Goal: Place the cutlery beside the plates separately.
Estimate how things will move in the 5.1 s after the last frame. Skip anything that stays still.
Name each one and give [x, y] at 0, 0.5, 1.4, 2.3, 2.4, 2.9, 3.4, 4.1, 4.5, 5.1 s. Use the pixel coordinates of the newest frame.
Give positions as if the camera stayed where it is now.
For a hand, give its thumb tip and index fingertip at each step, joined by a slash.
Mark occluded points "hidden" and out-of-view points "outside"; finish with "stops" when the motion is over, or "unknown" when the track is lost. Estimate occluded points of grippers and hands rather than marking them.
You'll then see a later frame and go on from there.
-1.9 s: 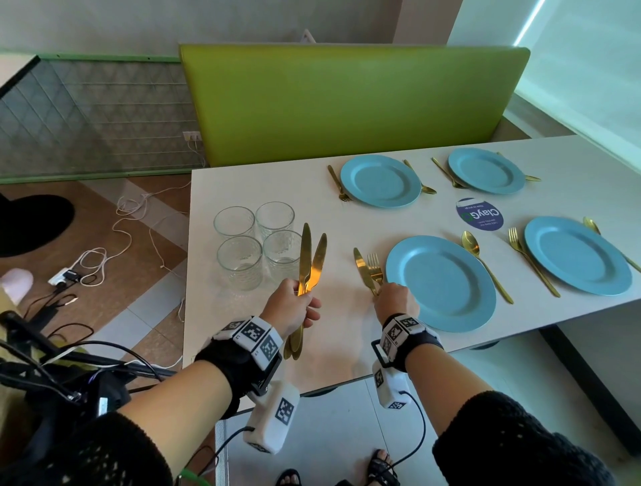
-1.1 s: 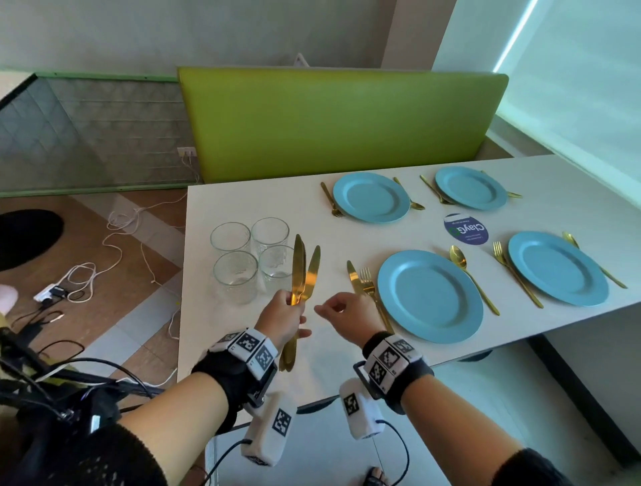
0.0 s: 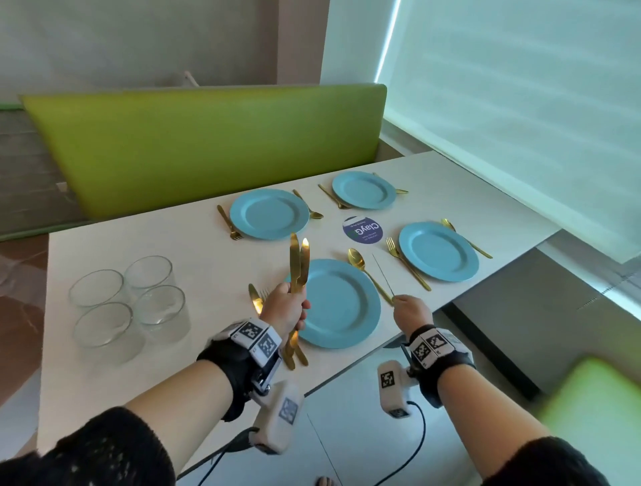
gold knife: [389, 288] [399, 271] [394, 270] [393, 267] stops
gold knife: [302, 283] [342, 247] [349, 247] [347, 250] [347, 250] [352, 252] [351, 243] [343, 220] [309, 215] [327, 188]
gold knife: [294, 283] [335, 250] [342, 250] [340, 254] [340, 254] [345, 255] [343, 246] [307, 217] [294, 196] [251, 187]
left hand: [304, 287]/[306, 293] [341, 253]/[344, 258] [348, 252]/[351, 253] [346, 255]/[348, 255] [346, 256]/[348, 255] [349, 255]/[352, 254] [345, 249]/[350, 246] [309, 221]/[313, 229] [295, 195]/[297, 203] [252, 189]/[255, 192]
right hand: [398, 306]/[385, 312] [413, 281]/[407, 275] [409, 274]/[400, 272] [408, 273]/[399, 272] [408, 272]/[399, 272] [413, 270]/[406, 268] [359, 262]/[357, 260] [321, 237]/[315, 238] [312, 213]/[308, 218] [335, 198]/[335, 202]

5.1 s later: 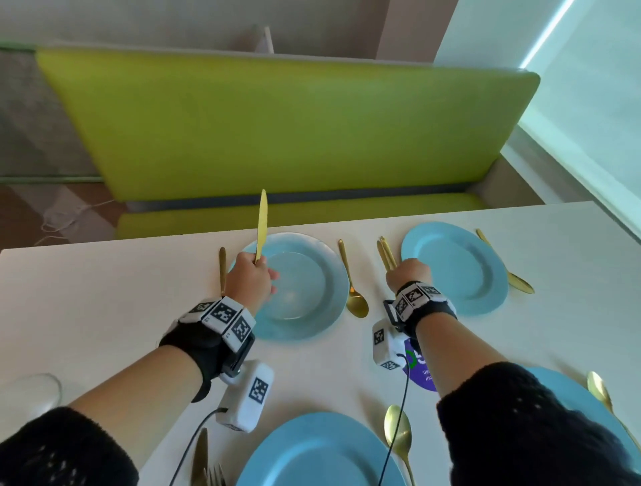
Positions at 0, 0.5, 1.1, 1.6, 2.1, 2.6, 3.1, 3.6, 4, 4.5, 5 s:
gold knife: [389, 264] [383, 257] [382, 257] [389, 277] stops
gold knife: [259, 248] [276, 243] [281, 244] [275, 258] [203, 344] [142, 379] [193, 310] [210, 282] [212, 276] [206, 287] [211, 303]
left hand: [260, 253]/[265, 256] [277, 248]/[280, 254] [281, 249]/[284, 256] [272, 270]/[276, 270] [196, 388]/[205, 323] [114, 379]/[125, 317] [60, 275]/[51, 275] [89, 258]/[84, 257] [107, 256]/[103, 256] [88, 265]/[84, 265] outside
right hand: [397, 278]/[396, 281] [391, 265]/[391, 269] [393, 267]/[392, 270] [329, 249]/[332, 242] [202, 366]/[199, 362] [135, 389]/[142, 384] [186, 313]/[197, 316] [211, 289]/[216, 293] [215, 283]/[221, 283] [208, 274]/[216, 281] [126, 429]/[155, 401]

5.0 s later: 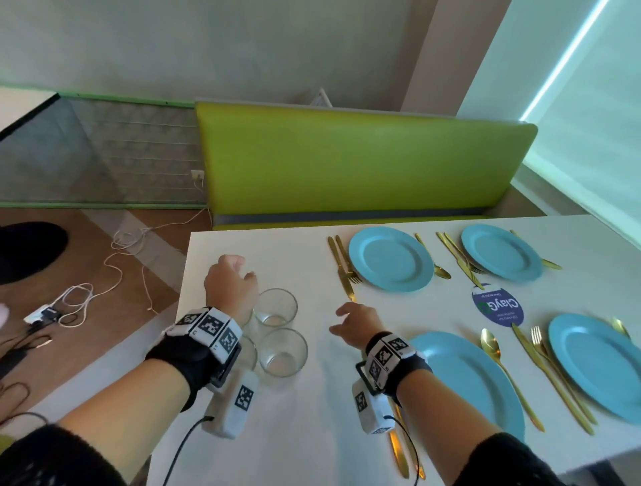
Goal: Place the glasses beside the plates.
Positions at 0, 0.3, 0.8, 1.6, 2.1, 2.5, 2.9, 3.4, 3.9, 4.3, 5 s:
clear drinking glass: [241, 356] [241, 356] [239, 357] [329, 325] [443, 273] [473, 280] [476, 282] [482, 287] [493, 295] [504, 295] [510, 294]
clear drinking glass: [282, 355] [282, 355] [283, 357] [416, 317] [554, 284] [580, 291] [574, 290] [579, 286] stops
left hand: [247, 272]/[240, 260] [174, 353]/[177, 340] [245, 398]/[216, 356] [345, 361]/[324, 316] [471, 292]/[442, 260] [502, 297]/[472, 269] [504, 299]/[472, 272] [510, 306]/[478, 280] [515, 312]/[485, 282] [523, 316]/[487, 279] [401, 314]/[376, 279]
right hand: [330, 327]/[337, 317] [287, 393]/[306, 346] [264, 385]/[295, 343] [395, 333]/[429, 310] [535, 294]/[563, 286] [560, 295]/[590, 296] [556, 293]/[585, 294] [560, 285]/[591, 291] [564, 296]/[602, 294] [578, 306]/[625, 301] [457, 320]/[481, 299]

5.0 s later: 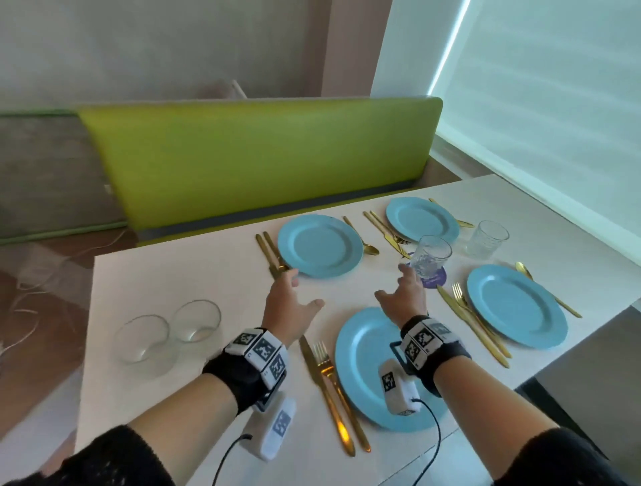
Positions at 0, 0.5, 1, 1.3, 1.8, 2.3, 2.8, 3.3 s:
clear drinking glass: [146, 345] [146, 345] [145, 347] [163, 331] [281, 271] [315, 272] [322, 280] [326, 291]
clear drinking glass: [199, 329] [199, 329] [199, 326] [234, 311] [370, 263] [394, 267] stops
left hand: [322, 299]/[296, 269] [167, 351]/[104, 304] [168, 369]/[122, 326] [184, 352]/[153, 317] [298, 291]/[272, 256] [329, 290]/[303, 258] [337, 299]/[312, 266] [337, 312]/[316, 278]
right hand: [378, 292]/[399, 268] [200, 360]/[231, 309] [186, 356]/[215, 313] [221, 338]/[249, 302] [355, 275]/[382, 262] [379, 277]/[408, 267] [378, 282]/[412, 269] [398, 295]/[425, 268]

